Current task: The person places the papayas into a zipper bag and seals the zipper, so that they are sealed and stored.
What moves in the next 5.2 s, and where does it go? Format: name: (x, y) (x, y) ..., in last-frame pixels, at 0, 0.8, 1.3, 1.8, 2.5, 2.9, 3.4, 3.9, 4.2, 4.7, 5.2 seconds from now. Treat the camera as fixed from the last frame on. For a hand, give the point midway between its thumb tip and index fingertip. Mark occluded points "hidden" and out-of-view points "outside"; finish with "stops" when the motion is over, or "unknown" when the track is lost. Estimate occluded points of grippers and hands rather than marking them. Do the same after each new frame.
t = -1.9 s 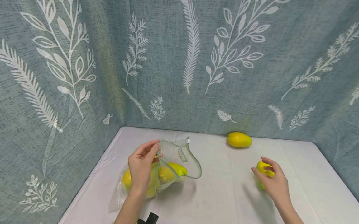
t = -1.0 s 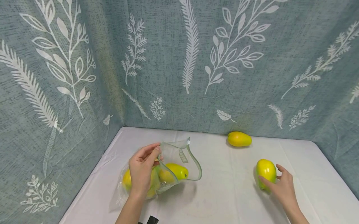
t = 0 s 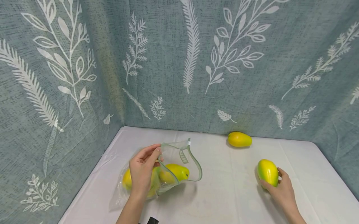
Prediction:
yellow papaya with green stripe: (268, 174) (262, 170) (248, 162) (230, 157) (208, 160) (198, 161) (159, 166) stops
right hand: (261, 171) (258, 167) (245, 160) (228, 155) (208, 157) (198, 157) (188, 159) (201, 158) (209, 157) (221, 151) (233, 146)

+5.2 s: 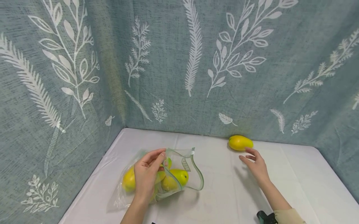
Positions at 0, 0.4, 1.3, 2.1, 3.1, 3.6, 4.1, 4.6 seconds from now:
yellow papaya: (241, 143) (241, 143) (241, 143) (236, 144) (236, 145) (235, 145) (228, 150) (222, 159)
right hand: (234, 150) (241, 148) (242, 145) (235, 147) (234, 147) (234, 147) (228, 152) (223, 160)

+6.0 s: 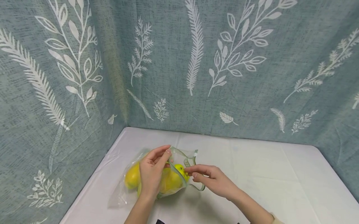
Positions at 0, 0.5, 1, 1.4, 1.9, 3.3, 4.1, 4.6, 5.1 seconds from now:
clear zipper bag: (159, 177) (160, 177) (160, 178) (161, 180) (162, 182) (166, 187) stops
yellow papaya: (173, 177) (182, 198) stops
left hand: (163, 147) (166, 150) (170, 156) (179, 164) (193, 184) (196, 150) (191, 146) (192, 150) (192, 150)
right hand: (182, 170) (196, 159) (190, 159) (192, 160) (196, 157) (196, 153) stops

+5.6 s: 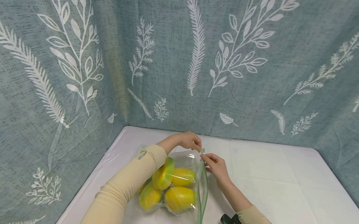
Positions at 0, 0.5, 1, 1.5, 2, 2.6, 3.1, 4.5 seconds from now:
left hand: (192, 149) (189, 146) (186, 147) (187, 148) (187, 146) (186, 145) (185, 143) unknown
right hand: (194, 154) (191, 161) (191, 162) (192, 162) (192, 166) (192, 173) (193, 183) unknown

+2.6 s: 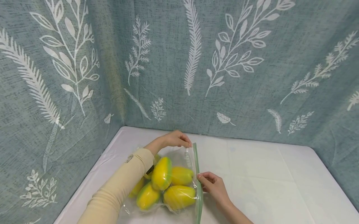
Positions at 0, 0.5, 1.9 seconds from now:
right hand: (190, 173) (190, 183) unknown

